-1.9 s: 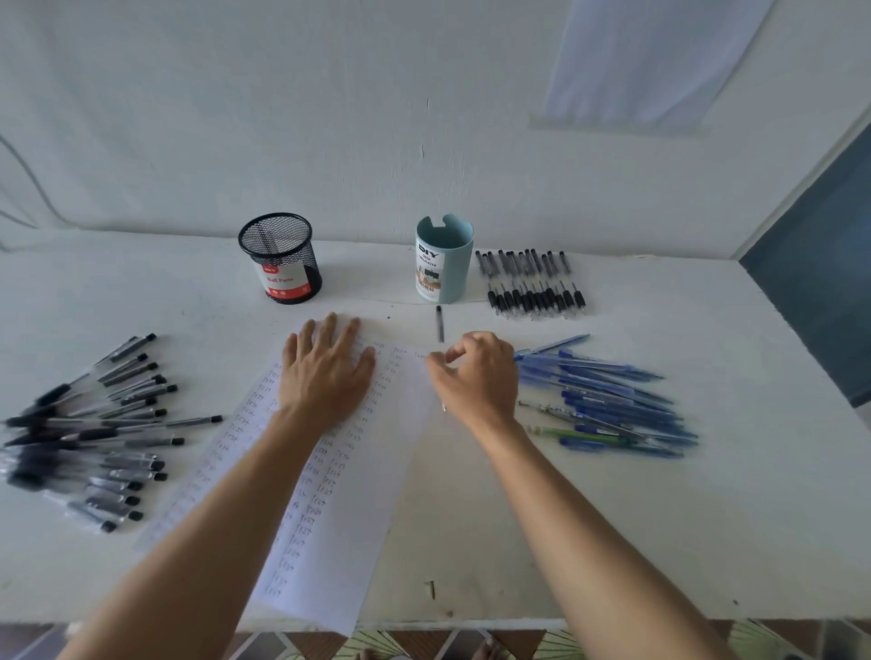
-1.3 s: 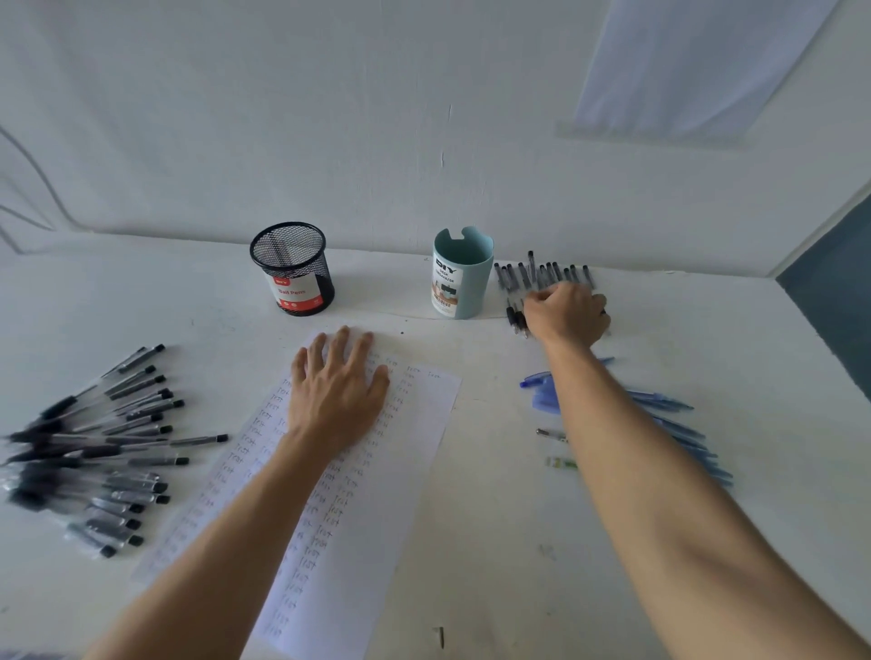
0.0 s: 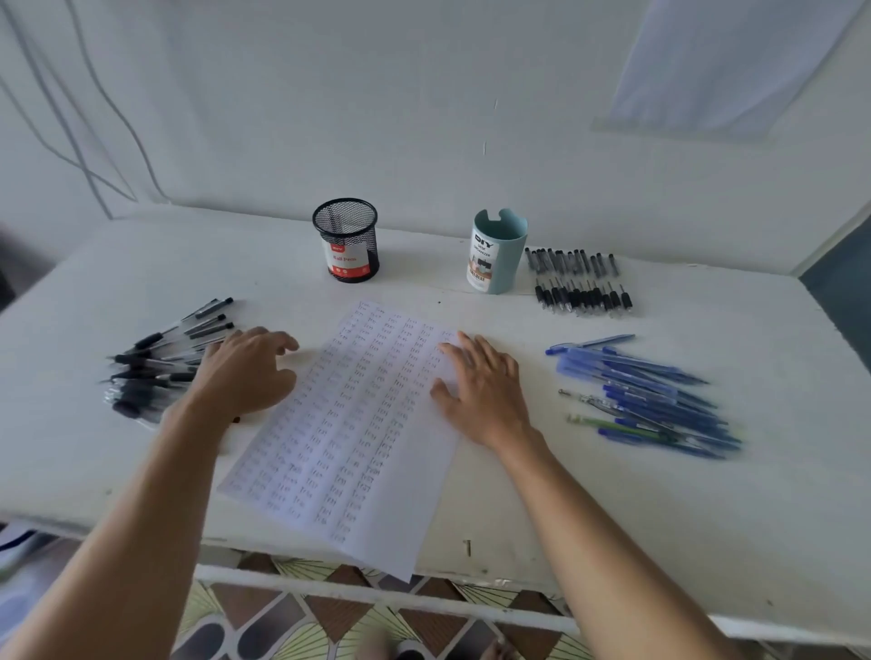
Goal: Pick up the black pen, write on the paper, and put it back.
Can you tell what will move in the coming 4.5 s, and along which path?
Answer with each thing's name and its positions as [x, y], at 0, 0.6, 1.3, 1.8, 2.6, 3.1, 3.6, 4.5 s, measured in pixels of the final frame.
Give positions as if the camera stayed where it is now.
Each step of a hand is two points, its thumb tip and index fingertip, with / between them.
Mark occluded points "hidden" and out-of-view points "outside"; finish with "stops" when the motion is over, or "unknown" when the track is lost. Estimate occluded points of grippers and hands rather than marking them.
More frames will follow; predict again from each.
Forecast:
white paper sheet with writing: [361, 425] [361, 425] [354, 433] [370, 414] [443, 386] stops
black pen with clear barrel: [253, 359] [294, 329] [371, 329] [419, 309] [421, 309] [421, 310] [426, 311] [398, 297]
left hand: [281, 367]/[293, 342] [315, 324]/[311, 306] [394, 307]/[412, 287] [459, 311]/[445, 312] [424, 332]/[426, 326] [427, 332]/[425, 329] [430, 333]/[430, 329] [421, 304]/[420, 296]
right hand: [436, 377]/[443, 338] [431, 381]/[444, 346] [455, 385]/[473, 345] stops

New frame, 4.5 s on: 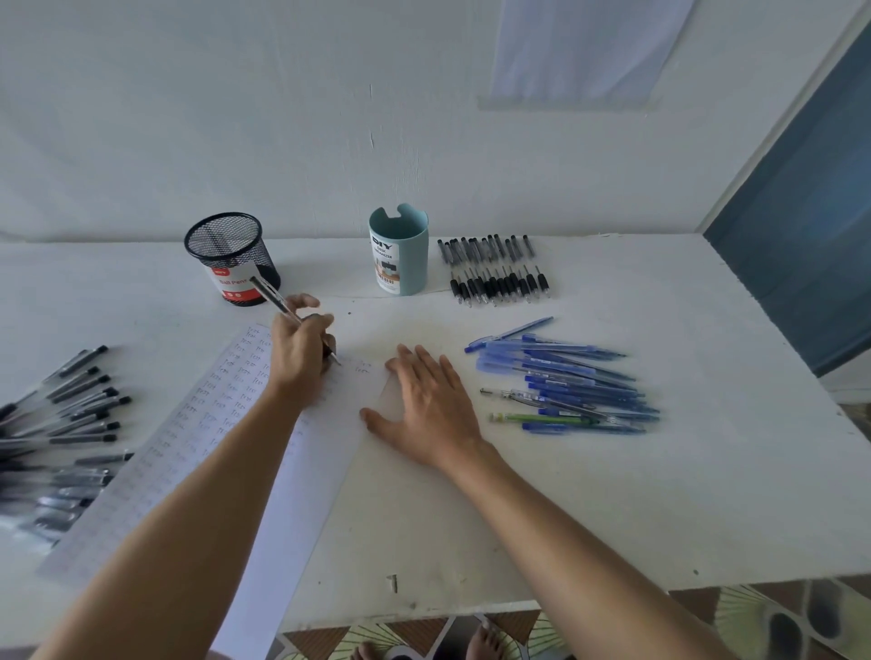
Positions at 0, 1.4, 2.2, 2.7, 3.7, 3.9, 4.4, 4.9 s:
white paper sheet with writing: [248, 472] [248, 472] [248, 472] [248, 472] [248, 472] [248, 472] [181, 551] [221, 525]
black pen with clear barrel: [294, 318] [393, 357] [482, 265] hidden hidden hidden hidden hidden
black pen with clear barrel: hidden hidden hidden hidden hidden [68, 426] [106, 366] [224, 381]
left hand: [324, 320]/[320, 312] [333, 345]/[311, 314] [336, 346]/[313, 317] [336, 345]/[313, 315] [107, 422]/[114, 399] [107, 417]/[115, 400] [134, 354]/[125, 338] [208, 332]/[231, 337]
right hand: [365, 406]/[390, 357] [377, 364]/[406, 345] [489, 268]/[489, 266] [474, 272]/[484, 265] [353, 405]/[355, 359] [358, 413]/[351, 363] [344, 429]/[348, 377] [369, 423]/[376, 366]

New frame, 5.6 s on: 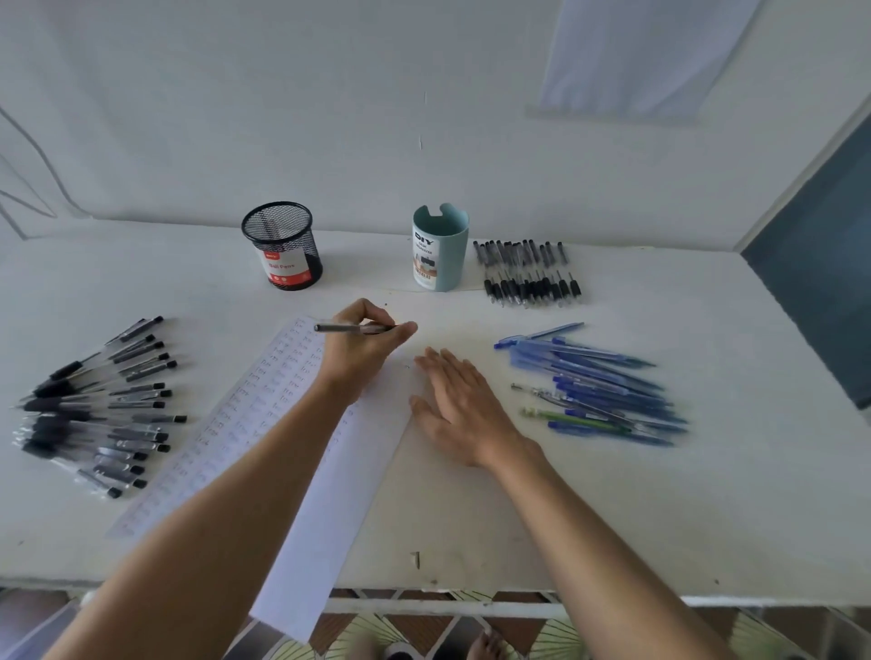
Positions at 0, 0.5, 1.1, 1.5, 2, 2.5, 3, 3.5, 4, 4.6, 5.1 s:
black pen with clear barrel: [361, 328] [366, 324] [366, 322] [370, 323] [375, 325] [376, 325] [346, 313] [379, 309] [392, 352] [393, 348] [459, 288]
left hand: [412, 326]/[391, 332] [385, 348]/[374, 346] [378, 347]/[372, 342] [379, 346]/[376, 341] [383, 347]/[377, 343] [388, 348]/[381, 344] [367, 300]/[374, 304] [387, 287]/[385, 316] [367, 318]/[361, 328] [358, 343]/[345, 317] [357, 342]/[345, 317]
right hand: [415, 393]/[420, 351] [425, 402]/[422, 358] [410, 402]/[424, 351] [410, 403]/[424, 351] [412, 404]/[424, 353] [412, 403]/[425, 353] [408, 403]/[426, 352] [407, 403]/[426, 353] [407, 404]/[424, 353] [377, 355]/[403, 354] [468, 301]/[470, 304]

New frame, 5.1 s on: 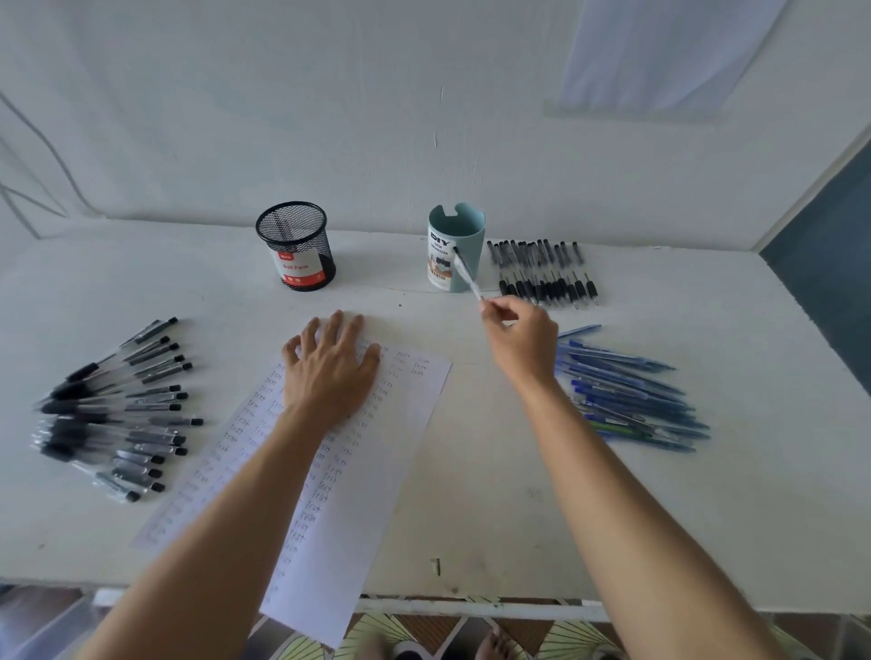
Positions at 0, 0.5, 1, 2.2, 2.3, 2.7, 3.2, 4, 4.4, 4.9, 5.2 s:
black pen with clear barrel: [476, 290] [565, 260] hidden hidden hidden hidden hidden hidden hidden hidden hidden
black pen with clear barrel: hidden hidden hidden hidden hidden hidden [154, 386] [302, 372] [323, 369] [383, 331] [370, 340]
left hand: [372, 344]/[359, 318] [372, 343]/[358, 316] [374, 343]/[359, 316] [173, 388]/[190, 375] [177, 383]/[190, 363] [186, 376]/[198, 370] [175, 382]/[193, 381] [290, 297]/[317, 326] [326, 306]/[334, 289] [418, 324]/[412, 325] [398, 347]/[391, 348]
right hand: [485, 303]/[487, 306] [573, 277]/[569, 270] [547, 284]/[562, 274] [396, 398]/[416, 352] [398, 400]/[417, 352] [407, 391]/[417, 352] [407, 388]/[417, 352] [424, 394]/[432, 347] [429, 410]/[448, 359] stops

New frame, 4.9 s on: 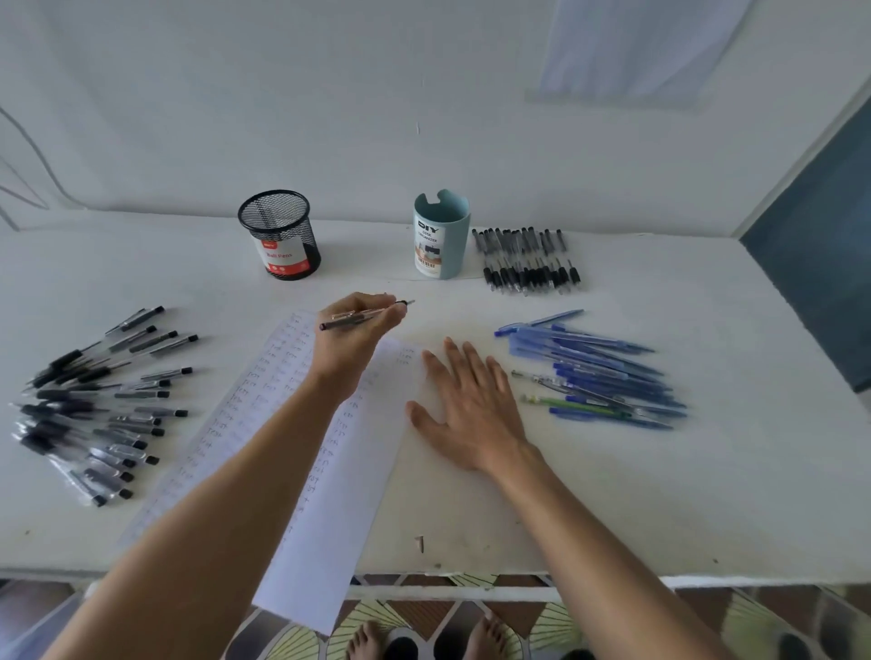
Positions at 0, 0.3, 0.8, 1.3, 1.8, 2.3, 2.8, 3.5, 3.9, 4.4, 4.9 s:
black pen with clear barrel: [365, 316] [353, 324] [365, 323] [366, 323] [371, 326] [373, 327] [362, 312] [405, 323] [419, 328] [426, 324] [514, 251]
left hand: [401, 309]/[395, 311] [383, 333]/[375, 333] [376, 342]/[365, 339] [376, 343]/[364, 340] [380, 343]/[369, 339] [383, 345]/[373, 342] [367, 280]/[366, 298] [420, 319]/[401, 314] [364, 307]/[355, 298] [366, 316]/[344, 297] [375, 301]/[355, 285]
right hand: [415, 401]/[430, 345] [414, 401]/[430, 345] [415, 401]/[430, 344] [416, 401]/[431, 345] [416, 401]/[431, 345] [415, 400]/[430, 345] [413, 399]/[431, 343] [414, 401]/[429, 345] [428, 375]/[440, 344] [437, 332]/[440, 335] [522, 268]/[521, 271]

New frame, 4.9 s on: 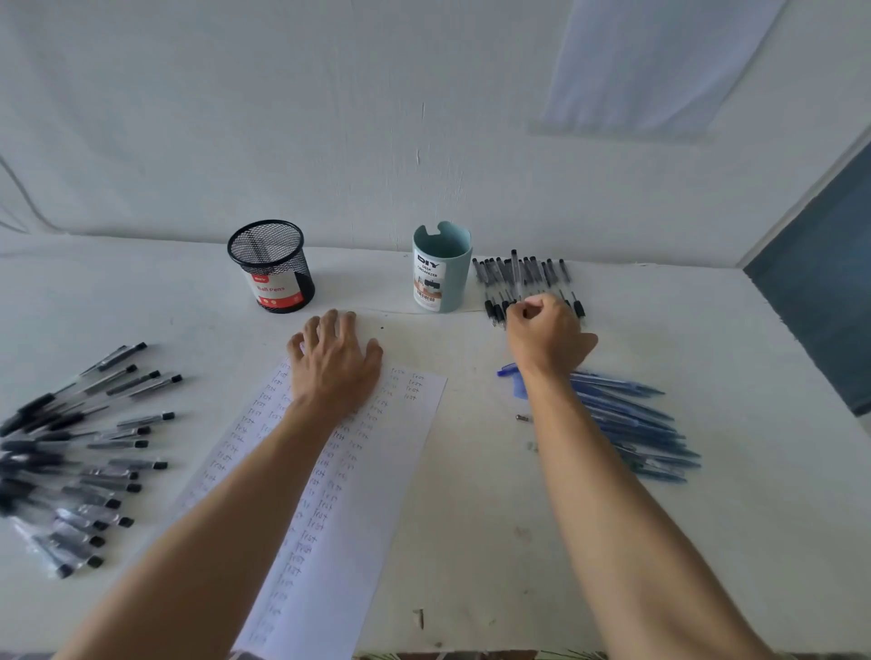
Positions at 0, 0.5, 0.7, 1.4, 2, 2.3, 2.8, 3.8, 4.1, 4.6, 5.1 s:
black pen with clear barrel: [112, 404] [112, 404] [112, 404] [136, 383] [160, 363] [187, 330] [295, 379] [344, 363] [352, 360] [353, 362] [360, 365]
left hand: [371, 338]/[350, 319] [371, 337]/[349, 318] [366, 336]/[341, 310] [185, 384]/[189, 360] [200, 355]/[199, 344] [186, 310]/[202, 304] [303, 318]/[311, 309] [378, 377]/[363, 382] [372, 382]/[358, 376] [373, 383]/[358, 380] [379, 385]/[362, 382]
right hand: [525, 304]/[523, 306] [516, 294]/[528, 293] [482, 322]/[488, 313] [393, 426]/[400, 384] [397, 442]/[399, 383] [392, 441]/[401, 382] [390, 447]/[422, 376] [392, 439]/[417, 376] stops

